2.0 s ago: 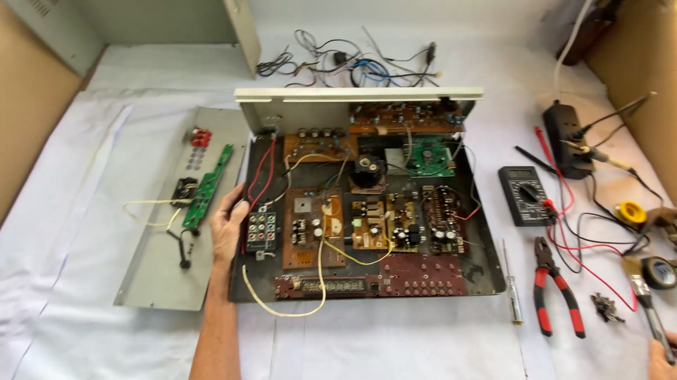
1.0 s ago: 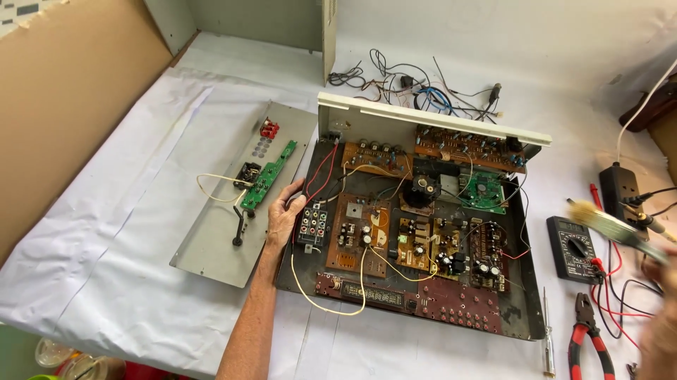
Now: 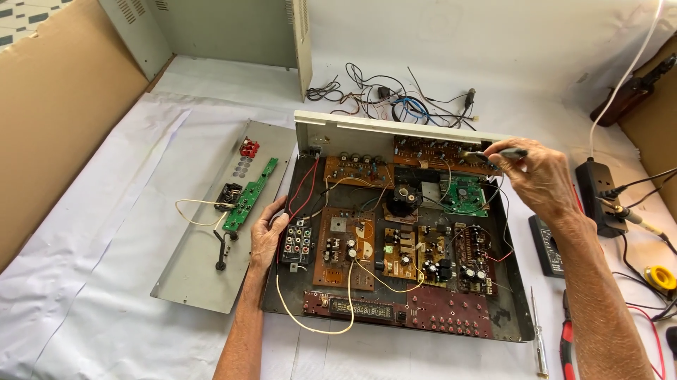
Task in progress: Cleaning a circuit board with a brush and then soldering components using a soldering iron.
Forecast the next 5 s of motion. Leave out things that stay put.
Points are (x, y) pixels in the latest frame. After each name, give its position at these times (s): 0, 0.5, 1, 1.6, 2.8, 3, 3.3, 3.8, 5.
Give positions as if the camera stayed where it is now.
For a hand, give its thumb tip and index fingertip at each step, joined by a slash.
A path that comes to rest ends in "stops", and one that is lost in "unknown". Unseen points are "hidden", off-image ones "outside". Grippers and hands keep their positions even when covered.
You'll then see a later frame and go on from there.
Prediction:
paintbrush with grey-black handle: (497, 155) (513, 152) (568, 195) (535, 195) (510, 231) (478, 222) (485, 225) (503, 239) (544, 354)
right hand: (496, 155)/(492, 153) (508, 152)/(506, 151) (585, 181)/(577, 183) (550, 188)/(545, 190) (511, 230)/(507, 238) (478, 233)/(472, 223) (476, 236)/(470, 225) (495, 244)/(492, 237) (551, 358)/(546, 353)

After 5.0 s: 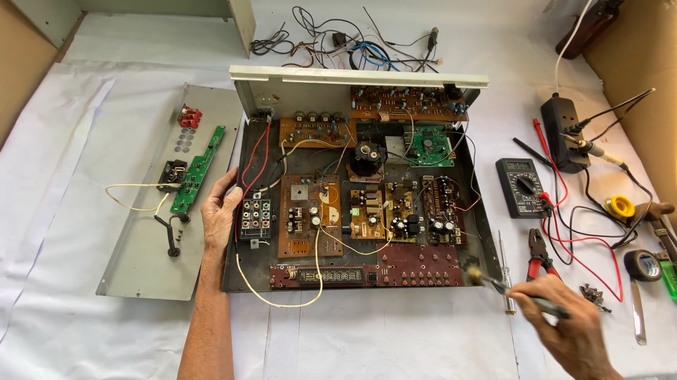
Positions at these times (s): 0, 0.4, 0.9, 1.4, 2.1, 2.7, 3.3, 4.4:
paintbrush with grey-black handle: (513, 293) (527, 296) (368, 316) (507, 316) (676, 328) outside (640, 296) (639, 298)
right hand: (519, 296)/(515, 291) (532, 288)/(525, 295) (386, 316)/(377, 314) (540, 322)/(527, 324) outside outside (644, 313)/(653, 304) (548, 297)/(562, 281)

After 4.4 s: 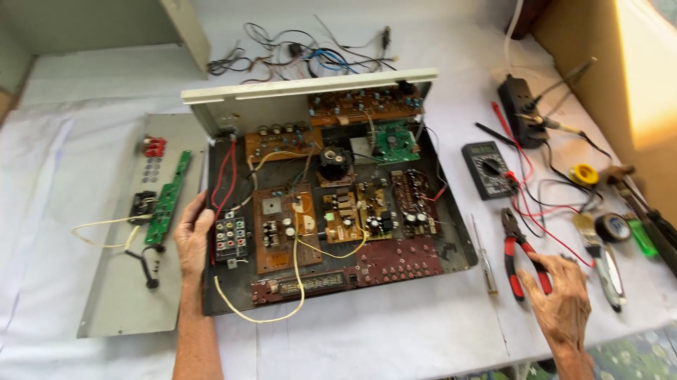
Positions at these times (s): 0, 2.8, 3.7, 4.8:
clear-handled tester screwdriver: (483, 256) (412, 171) (327, 178) (462, 62)
left hand: (208, 213)/(203, 195) (211, 210)/(200, 188) (211, 211)/(200, 189) outside/(458, 345)
right hand: (521, 271)/(530, 254) (441, 152)/(436, 153) (333, 170)/(334, 170) (493, 58)/(481, 61)

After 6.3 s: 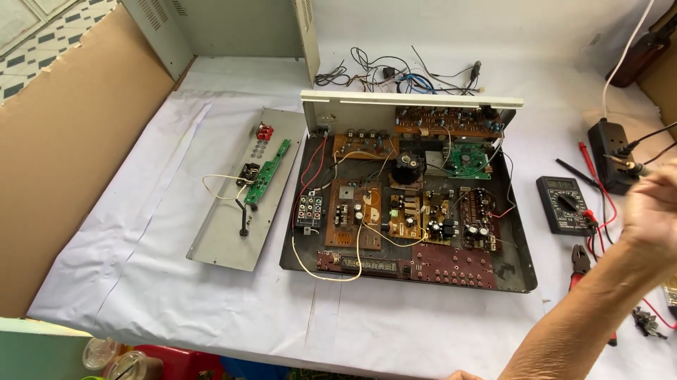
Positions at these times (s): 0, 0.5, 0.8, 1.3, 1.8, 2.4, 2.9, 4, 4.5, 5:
clear-handled tester screwdriver: hidden (638, 154) (579, 179) (546, 189) (542, 187) (531, 181) (532, 182) (532, 186) (537, 191) (489, 177)

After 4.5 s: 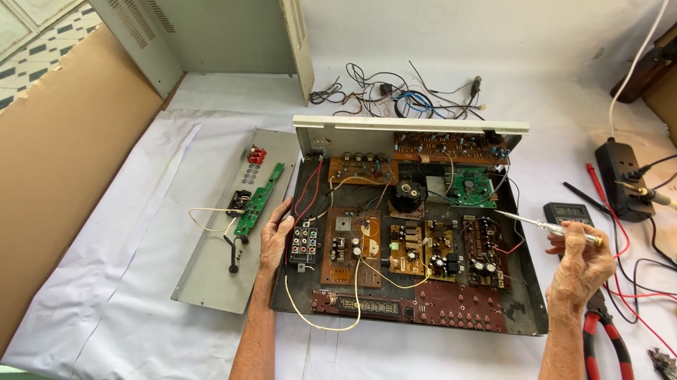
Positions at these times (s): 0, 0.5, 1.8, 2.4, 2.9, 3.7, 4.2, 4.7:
clear-handled tester screwdriver: (550, 227) (504, 214) (488, 362) (486, 356) (478, 351) stops
right hand: (573, 223)/(568, 226) (531, 215)/(528, 215) (509, 370)/(510, 361) (502, 359)/(507, 350) (513, 350)/(516, 337) (411, 197)/(408, 180) (403, 203)/(399, 176) (401, 201)/(400, 179)

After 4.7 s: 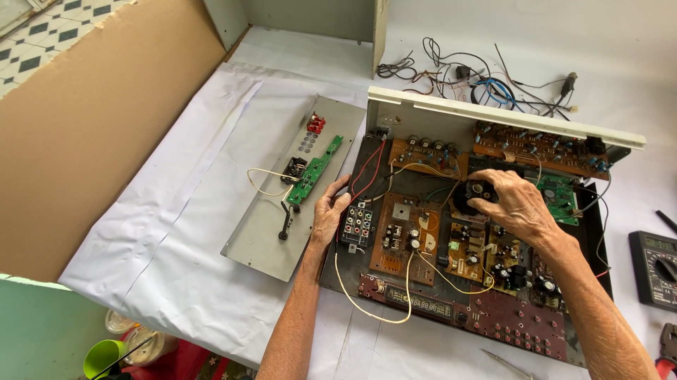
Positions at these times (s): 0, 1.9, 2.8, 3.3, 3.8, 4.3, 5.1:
right hand: (471, 199)/(474, 175) (552, 379)/(541, 364) outside/(552, 378) outside/(544, 367) outside/(555, 375) outside outside/(561, 378)

